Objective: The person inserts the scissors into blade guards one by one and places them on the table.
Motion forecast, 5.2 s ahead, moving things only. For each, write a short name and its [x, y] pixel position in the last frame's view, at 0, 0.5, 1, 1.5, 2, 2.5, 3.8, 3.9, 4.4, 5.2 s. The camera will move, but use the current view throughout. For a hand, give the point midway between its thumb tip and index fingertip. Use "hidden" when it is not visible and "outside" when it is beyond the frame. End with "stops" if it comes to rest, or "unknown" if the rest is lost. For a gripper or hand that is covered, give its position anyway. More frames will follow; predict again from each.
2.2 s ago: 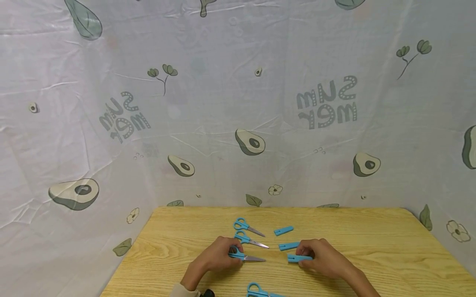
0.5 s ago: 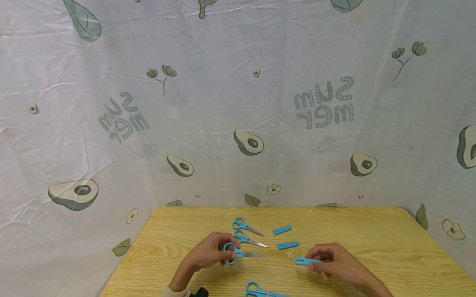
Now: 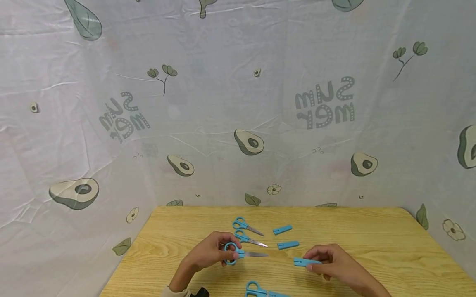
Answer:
blue-handled scissors: [242, 254] [243, 260] [244, 261] [248, 259] [252, 258] [253, 258] [257, 257] [258, 257] [262, 257] [264, 257]
blue blade guard: [306, 262] [307, 270] [304, 272] [300, 265] [296, 263] [291, 262] [283, 261] [282, 260] [285, 261] [287, 259]
left hand: [244, 253] [243, 259] [244, 260] [250, 258] [252, 256] [254, 256] [259, 255] [259, 255] [263, 256] [265, 255]
right hand: [309, 261] [310, 268] [307, 269] [302, 263] [297, 260] [293, 258] [285, 257] [285, 258] [287, 257] [289, 256]

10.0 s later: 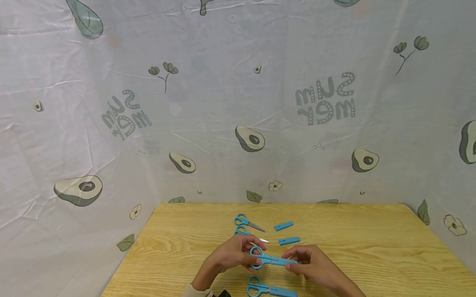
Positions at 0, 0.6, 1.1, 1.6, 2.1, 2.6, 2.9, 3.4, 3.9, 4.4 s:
blue-handled scissors: [268, 259] [266, 261] [265, 263] [265, 267] [265, 267] stops
blue blade guard: [284, 262] [280, 264] [279, 267] [279, 270] [279, 271] [279, 273] [282, 278] stops
left hand: [268, 256] [262, 257] [258, 258] [259, 260] [258, 261] [257, 261] [255, 257] [248, 252] [238, 249] [238, 243]
right hand: [288, 259] [288, 263] [290, 267] [291, 273] [292, 274] [293, 275] [295, 270] [305, 265] [314, 260] [314, 256]

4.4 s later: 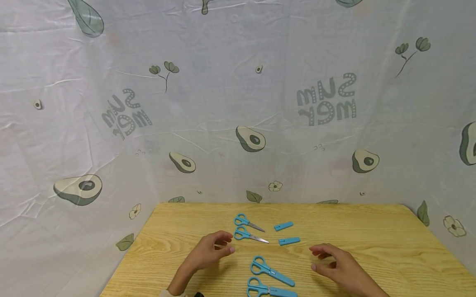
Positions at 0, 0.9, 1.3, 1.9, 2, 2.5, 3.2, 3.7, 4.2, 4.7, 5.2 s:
left hand: [238, 243] [239, 238] [242, 238] [244, 237] [245, 236] [247, 230] [250, 227] [249, 230] [252, 232] stops
right hand: [314, 256] [310, 251] [308, 250] [304, 246] [303, 245] [297, 239] [295, 235] [293, 237] [295, 239] [293, 240] [291, 241]

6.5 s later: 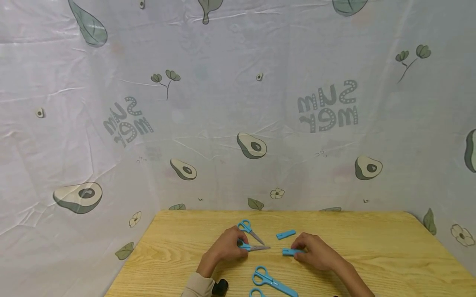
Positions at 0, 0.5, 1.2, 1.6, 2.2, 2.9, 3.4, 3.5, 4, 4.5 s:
blue-handled scissors: [250, 247] [248, 246] [247, 246] [248, 246] [250, 246] [243, 252] [242, 253] [243, 253] [246, 254] [251, 255]
blue blade guard: [293, 252] [295, 250] [300, 248] [302, 251] [307, 256] [305, 259] [303, 262] stops
right hand: [296, 254] [298, 252] [301, 248] [304, 250] [309, 255] [307, 258] [304, 259] [304, 259] [308, 263] [303, 261]

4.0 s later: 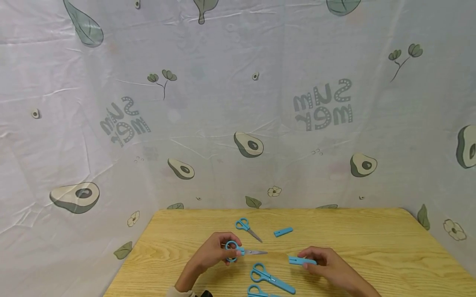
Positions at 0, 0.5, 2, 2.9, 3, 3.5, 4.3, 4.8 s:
blue-handled scissors: [244, 252] [248, 252] [252, 252] [254, 253] [253, 253] [255, 253] [257, 253] [261, 251]
blue blade guard: [302, 262] [299, 259] [289, 258] [287, 257] [286, 256] stops
left hand: [246, 250] [251, 250] [254, 250] [256, 250] [256, 250] [257, 251] [260, 250] [263, 250]
right hand: [304, 259] [300, 257] [291, 255] [289, 255] [288, 255] stops

